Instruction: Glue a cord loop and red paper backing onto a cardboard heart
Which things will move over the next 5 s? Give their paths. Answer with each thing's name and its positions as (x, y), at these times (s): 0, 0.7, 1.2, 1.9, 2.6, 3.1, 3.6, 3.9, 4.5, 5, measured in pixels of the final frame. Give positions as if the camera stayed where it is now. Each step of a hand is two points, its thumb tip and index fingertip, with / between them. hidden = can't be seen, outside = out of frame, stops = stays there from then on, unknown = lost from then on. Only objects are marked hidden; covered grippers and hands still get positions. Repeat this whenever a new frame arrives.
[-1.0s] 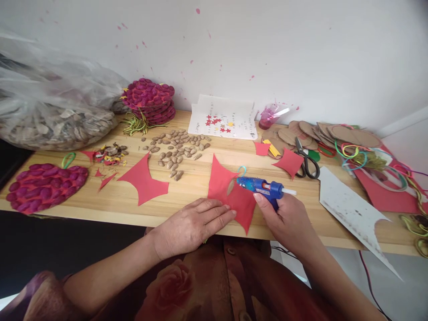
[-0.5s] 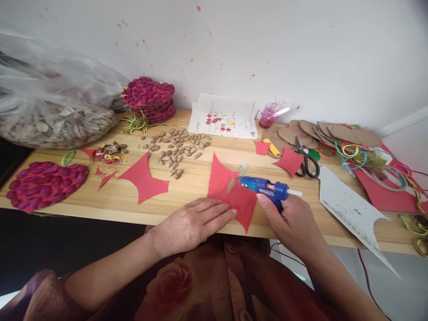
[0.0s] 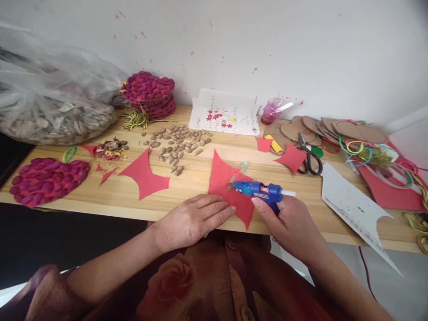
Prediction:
blue hot glue gun: (263, 192) (261, 196) (266, 199) (269, 203) (273, 208) (270, 194) (272, 188) (271, 183) (267, 193) (265, 201)
right hand: (255, 199)/(258, 211) (253, 204)/(263, 220) (257, 209)/(270, 226) (261, 212)/(275, 231) (264, 216)/(277, 232) (261, 202)/(279, 221) (265, 197)/(278, 213) (263, 190)/(273, 205) (263, 201)/(266, 206) (261, 209)/(265, 219)

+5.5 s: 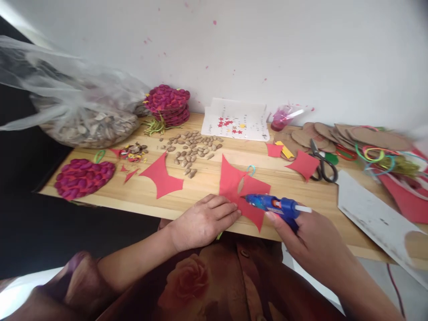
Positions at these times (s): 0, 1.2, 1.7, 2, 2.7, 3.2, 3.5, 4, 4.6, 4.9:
blue hot glue gun: (277, 206) (295, 200) (295, 196) (295, 196) (284, 192) (282, 192) (280, 199) (285, 197) (306, 200) (299, 196)
red paper scrap with curved edges: (161, 177) (161, 177) (162, 179) (167, 174) (226, 191) (230, 190) (231, 191) (233, 192) (239, 194) (237, 196)
left hand: (228, 223)/(241, 214) (143, 168)/(146, 167) (160, 170)/(149, 169) (162, 167)/(152, 156) (221, 180)/(225, 179) (228, 186)/(231, 179) (227, 187)/(230, 181) (227, 185)/(232, 180) (239, 180)/(239, 179) (237, 181)/(239, 182)
right hand: (269, 214)/(275, 225) (288, 201)/(283, 213) (292, 196)/(282, 206) (291, 197)/(279, 207) (277, 198)/(283, 215) (273, 198)/(287, 216) (274, 206)/(289, 226) (277, 204)/(288, 222) (302, 202)/(286, 212) (296, 198)/(280, 211)

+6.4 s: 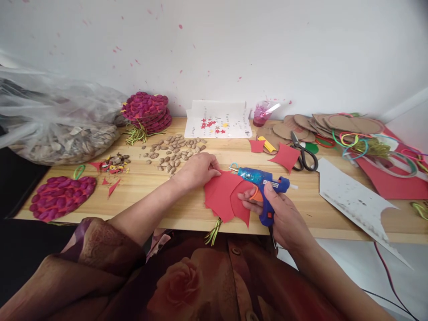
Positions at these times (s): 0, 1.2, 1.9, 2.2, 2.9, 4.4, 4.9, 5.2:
blue hot glue gun: (266, 182) (265, 181) (265, 182) (265, 182) (266, 182) (266, 181) (275, 179) (275, 181)
left hand: (217, 173)/(217, 172) (220, 176)/(220, 176) (217, 215)/(227, 209) (222, 218)/(228, 211) (220, 209)/(225, 206) (226, 204)/(238, 181) (227, 202)/(237, 172) (227, 213)/(233, 192)
right hand: (266, 182)/(253, 191) (265, 180)/(254, 192) (265, 180)/(255, 187) (264, 181)/(254, 188) (265, 182)/(255, 190) (264, 180)/(253, 189) (280, 179)/(261, 190) (281, 179)/(263, 189)

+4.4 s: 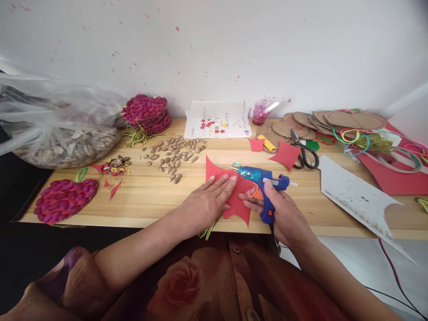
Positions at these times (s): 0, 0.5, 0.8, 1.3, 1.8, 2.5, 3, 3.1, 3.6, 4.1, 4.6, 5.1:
blue hot glue gun: (265, 179) (274, 177) (275, 178) (269, 171) (232, 157) (256, 167) (257, 167) (256, 166) (257, 169) stops
red paper scrap with curved edges: (221, 185) (221, 186) (223, 186) (222, 186) (219, 187) (222, 185) (221, 187) (221, 186) (222, 190) (221, 192) (218, 195) (215, 198)
left hand: (226, 204)/(238, 180) (228, 201)/(237, 170) (227, 212)/(233, 191) (221, 223)/(234, 203) (217, 222)/(233, 208) (230, 203)/(239, 178) (219, 217)/(238, 198) (214, 220)/(238, 204) (221, 260)/(242, 254) (212, 205)/(215, 205) (206, 211)/(210, 207) (204, 209)/(202, 212)
right hand: (263, 178)/(252, 187) (279, 177)/(261, 188) (280, 177)/(263, 187) (271, 173)/(255, 183) (231, 155)/(227, 171) (259, 167)/(249, 168) (259, 168)/(247, 170) (259, 167)/(247, 170) (260, 168)/(247, 172) (260, 168)/(248, 170) (259, 171)/(247, 173) (259, 170)/(248, 174)

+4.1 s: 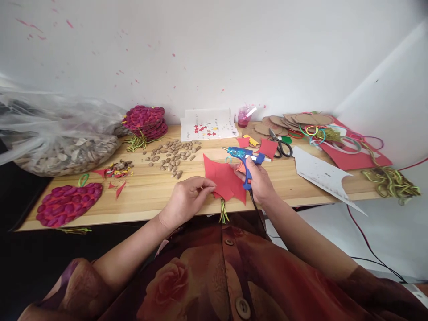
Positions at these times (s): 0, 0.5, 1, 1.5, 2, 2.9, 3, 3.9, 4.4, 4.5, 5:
blue hot glue gun: (247, 157) (246, 157) (246, 157) (246, 156) (246, 156) (246, 157) (247, 157) (247, 157) (241, 162) (238, 166) (239, 167)
left hand: (214, 188)/(215, 189) (209, 191)/(212, 190) (207, 190)/(205, 195) (201, 191)/(206, 188) (197, 196)/(198, 197) (199, 197)/(203, 193) (200, 197)/(202, 195) (198, 199)/(198, 208) (204, 201)/(210, 186) (206, 205)/(215, 185) (213, 212)/(222, 186)
right hand: (248, 155)/(240, 159) (248, 156)/(239, 161) (247, 155)/(240, 162) (248, 157)/(239, 163) (248, 156)/(239, 164) (248, 158)/(239, 167) (248, 157)/(239, 166) (247, 157)/(239, 168) (234, 169)/(233, 174) (223, 183)/(228, 181) (218, 190)/(230, 185)

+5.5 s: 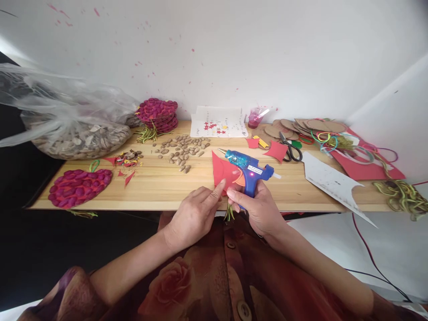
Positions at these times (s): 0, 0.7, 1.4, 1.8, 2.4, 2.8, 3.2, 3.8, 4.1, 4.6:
blue hot glue gun: (251, 168) (245, 177) (280, 191) (274, 193) (268, 187) (265, 186) (266, 186) (270, 192) stops
red paper scrap with curved edges: (224, 173) (224, 173) (230, 168) stops
left hand: (218, 205)/(228, 181) (212, 196)/(209, 202) (230, 193)/(234, 191) (229, 180)/(233, 181) (225, 177)/(230, 179) (224, 177)/(230, 178) (228, 180)/(234, 180) (230, 188)/(237, 188) (231, 189)/(236, 189) (230, 181)/(232, 186)
right hand: (229, 191)/(240, 189) (227, 201)/(236, 201) (277, 200)/(272, 211) (274, 201)/(279, 214) (266, 195)/(276, 208) (263, 194)/(274, 205) (264, 195)/(272, 204) (268, 201)/(278, 212) stops

